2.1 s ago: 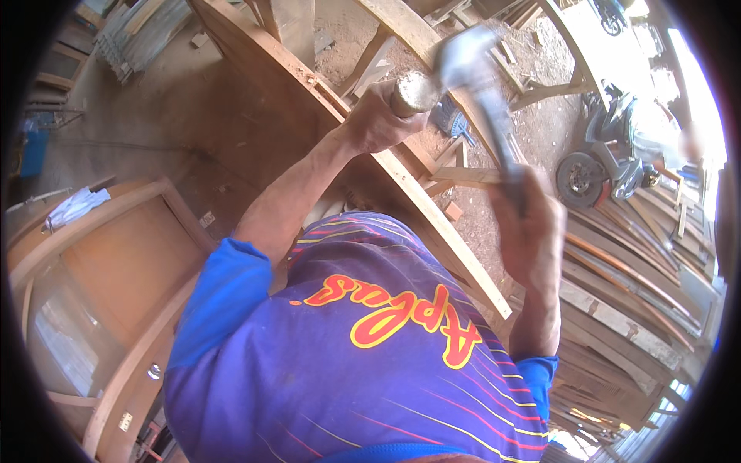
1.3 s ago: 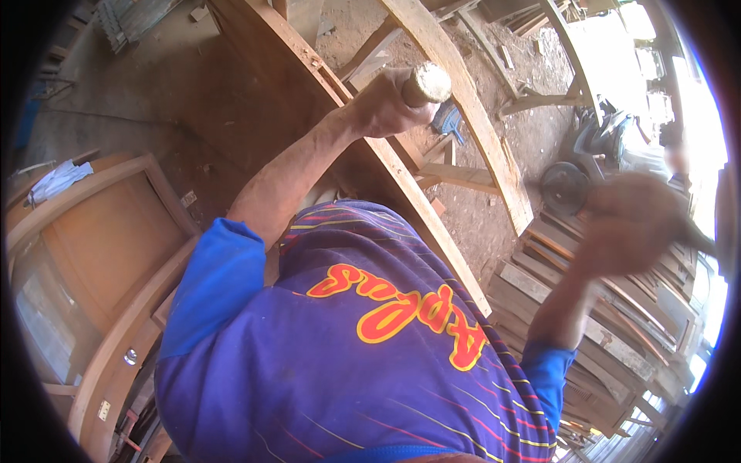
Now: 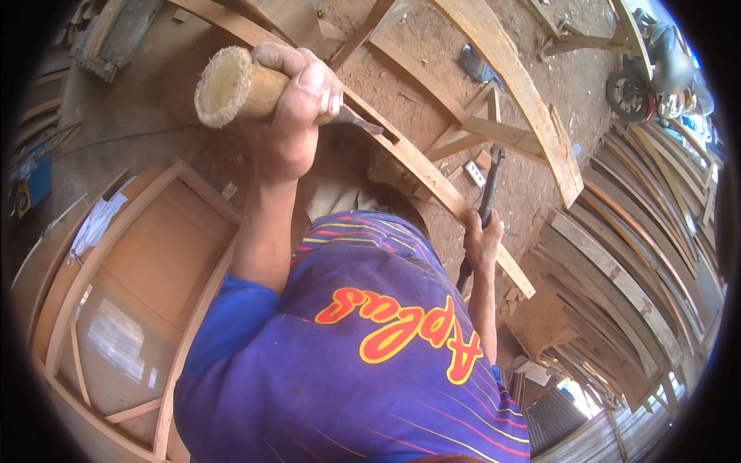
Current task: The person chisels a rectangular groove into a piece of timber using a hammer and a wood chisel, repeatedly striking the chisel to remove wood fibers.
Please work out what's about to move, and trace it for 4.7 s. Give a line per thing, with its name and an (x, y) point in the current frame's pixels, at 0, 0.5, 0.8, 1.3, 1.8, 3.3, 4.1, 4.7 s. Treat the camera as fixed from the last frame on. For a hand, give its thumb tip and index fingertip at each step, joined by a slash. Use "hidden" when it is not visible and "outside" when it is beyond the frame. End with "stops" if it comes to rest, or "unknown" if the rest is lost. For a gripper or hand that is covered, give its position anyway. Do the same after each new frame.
wood chisel with wooden handle: (289, 98) (324, 76) (336, 107) (385, 92) (432, 133) (399, 109) (433, 144) (437, 149)
claw hammer: (485, 208) (488, 200) (476, 208) (475, 187) (477, 188) (478, 188) (485, 196) (484, 194)
left hand: (314, 73)/(299, 77) (368, 85)/(351, 68) (381, 103)/(372, 102) (418, 87)/(406, 91) (457, 135)/(442, 124) (432, 114)/(415, 106) (459, 146)/(443, 135) (460, 153)/(446, 138)
right hand: (473, 212)/(475, 219) (473, 204)/(476, 213) (468, 207)/(472, 214) (467, 202)/(468, 207) (469, 202)/(469, 208) (471, 195)/(470, 202) (479, 196)/(472, 204) (479, 195)/(471, 204)

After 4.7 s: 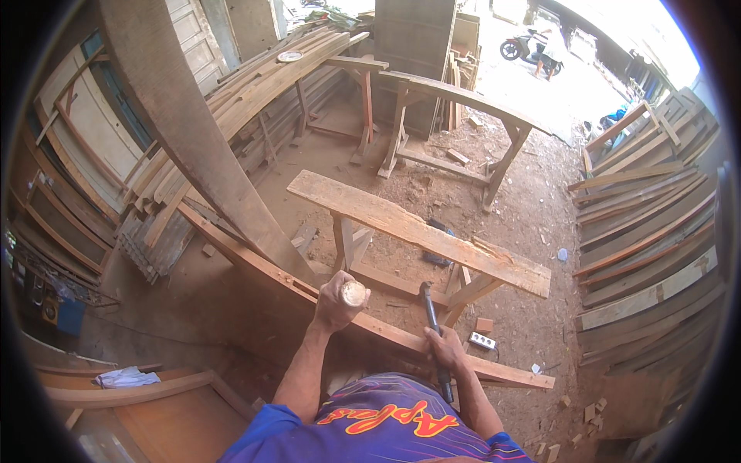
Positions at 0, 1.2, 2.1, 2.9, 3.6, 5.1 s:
wood chisel with wooden handle: (352, 296) (343, 294) (346, 294) (342, 294) (324, 271) (322, 274)
left hand: (369, 294)/(353, 287) (363, 292)/(347, 287) (366, 294)/(350, 287) (362, 291)/(346, 287) (346, 273)/(336, 272) (345, 276)/(339, 280)

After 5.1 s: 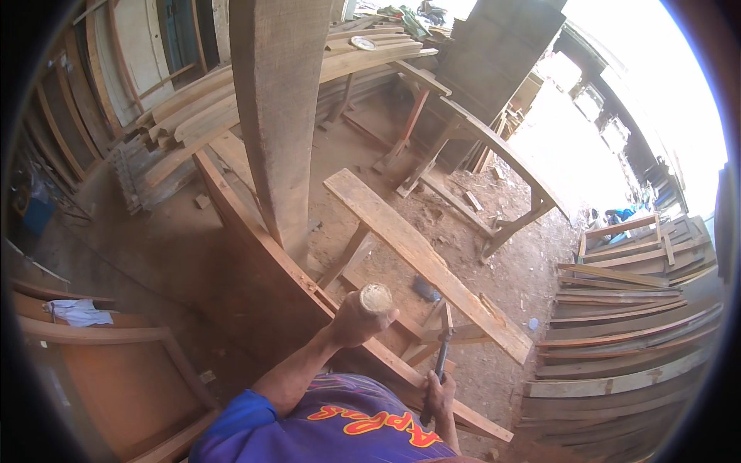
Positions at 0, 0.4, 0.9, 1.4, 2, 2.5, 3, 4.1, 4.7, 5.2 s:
wood chisel with wooden handle: (372, 303) (368, 304) (356, 307) (340, 311) (360, 303) (397, 307) (416, 309) (396, 304) (409, 314) (408, 306)
claw hammer: (440, 365) (436, 370) (430, 373) (435, 372) (439, 372) (440, 370) (451, 357) (461, 343) (483, 342) (516, 330)
left hand: (397, 313)/(388, 315) (393, 309)/(385, 311) (381, 312)/(375, 313) (359, 304)/(352, 306) (386, 308)/(374, 309) (415, 324)/(409, 317) (429, 329)/(432, 317) (412, 319)/(406, 319) (421, 335)/(425, 319) (417, 330)/(421, 314)
right hand: (432, 373)/(431, 378) (429, 369)/(429, 376) (425, 371)/(425, 377) (429, 370)/(428, 377) (433, 369)/(431, 377) (434, 369)/(432, 378) (440, 365)/(442, 366) (445, 362)/(449, 356) (459, 368)/(464, 357) (483, 364)/(487, 347)

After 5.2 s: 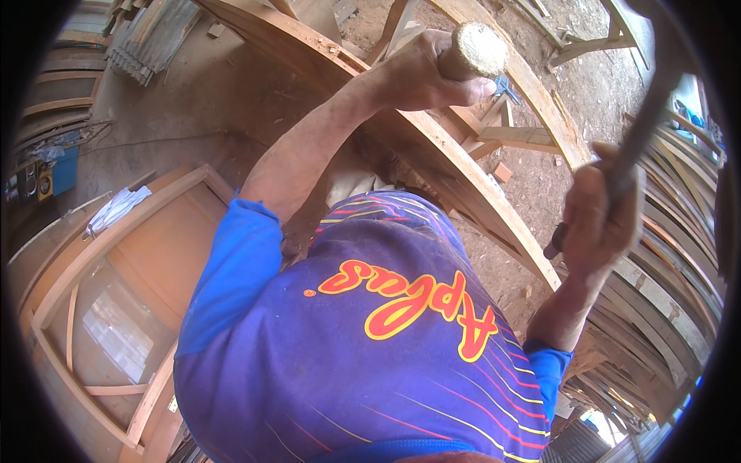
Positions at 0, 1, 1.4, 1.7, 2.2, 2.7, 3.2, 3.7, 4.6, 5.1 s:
wood chisel with wooden handle: (467, 58) (433, 29) (408, 7) (408, 14) (414, 6) (422, 7) (443, 33) (448, 52) (356, 3) (380, 3)
claw hammer: (637, 137) (561, 125) (556, 130) (545, 124) (535, 114) (540, 109) (570, 110) (667, 157) (496, 176) (486, 174)
left hand: (481, 96)/(486, 74) (464, 53)/(458, 54) (444, 13)/(437, 18) (446, 21)/(436, 22) (451, 14)/(442, 15) (462, 16)/(453, 16) (474, 49)/(462, 52) (465, 77)/(466, 61) outside outside/(386, 2)
right hand: (583, 172)/(589, 145) (539, 160)/(550, 144) (534, 158)/(543, 147) (527, 149)/(535, 142) (519, 138)/(528, 130) (523, 136)/(532, 128) (543, 134)/(548, 120) (610, 163)/(620, 143) (483, 183)/(484, 191) (475, 179)/(476, 186)

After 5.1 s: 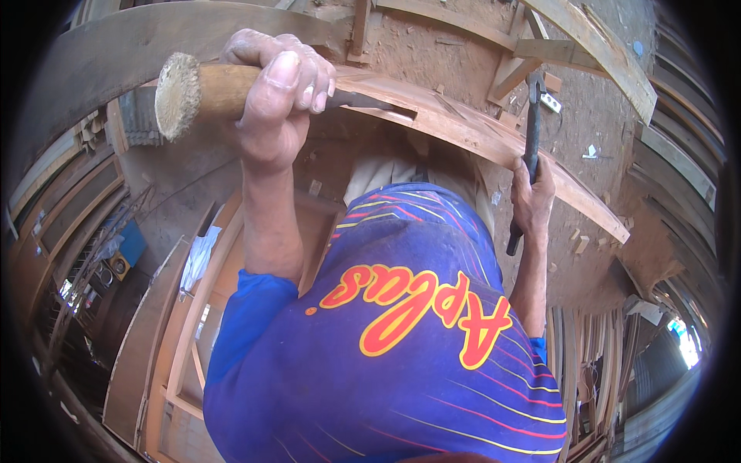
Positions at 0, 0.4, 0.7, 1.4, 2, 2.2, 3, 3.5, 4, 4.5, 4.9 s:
wood chisel with wooden handle: (272, 95) (320, 66) (351, 84) (339, 79) (352, 80) (359, 86) (383, 70) (274, 90) (351, 65) (355, 76) (370, 91)
claw hammer: (531, 150) (534, 145) (533, 145) (521, 142) (522, 144) (524, 139) (673, 356) (544, 142) (712, 228) (650, 223) (473, 120)
left hand: (280, 62)/(280, 78) (353, 42)/(347, 58) (405, 66)/(394, 77) (404, 67)/(390, 76) (410, 76)/(399, 81) (417, 93)/(405, 102) (423, 92)/(413, 83) (268, 58)/(269, 67) (403, 68)/(396, 71) (399, 91)/(388, 65) (413, 99)/(399, 73)
right hand: (519, 162)/(522, 165) (522, 156)/(524, 163) (520, 156)/(522, 160) (511, 153)/(514, 157) (510, 154)/(514, 153) (511, 162)/(518, 157) (651, 280)/(671, 274) (531, 175)/(539, 167) (637, 241)/(642, 201) (585, 256)/(596, 234) (513, 191)/(529, 183)

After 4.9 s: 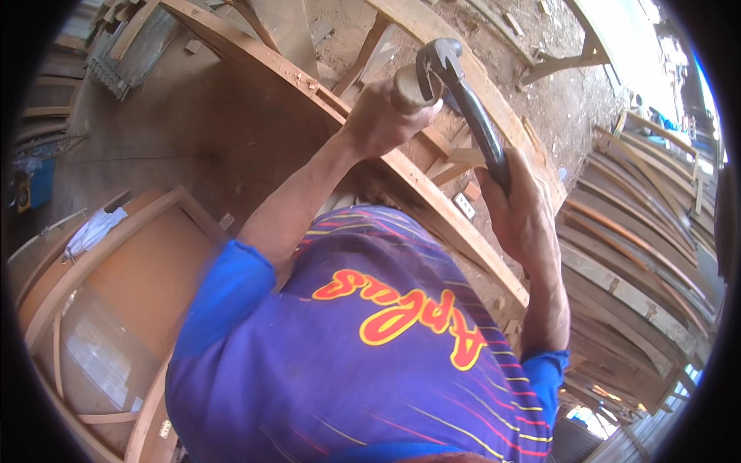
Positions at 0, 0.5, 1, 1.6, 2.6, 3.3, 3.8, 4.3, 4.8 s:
wood chisel with wooden handle: (408, 93) (408, 93) (344, 61) (445, 113) (344, 59) (415, 87) (403, 89) (419, 102) (416, 101)
claw hammer: (477, 122) (469, 128) (513, 162) (628, 208) (514, 184) (495, 202) (499, 187) (454, 124) (457, 141)
left hand: (432, 109)/(433, 90) (440, 107)/(433, 88) (369, 45)/(362, 49) (458, 130)/(460, 111) (372, 37)/(361, 42) (440, 116)/(433, 104) (417, 123)/(415, 117) (433, 121)/(442, 111) (434, 117)/(446, 97)
right hand: (491, 172)/(500, 170) (476, 178)/(489, 175) (497, 182)/(503, 187) (559, 189)/(559, 186) (496, 198)/(501, 204) (473, 215)/(480, 219) (454, 208)/(467, 215) (454, 186)/(471, 175) (440, 185)/(456, 185)

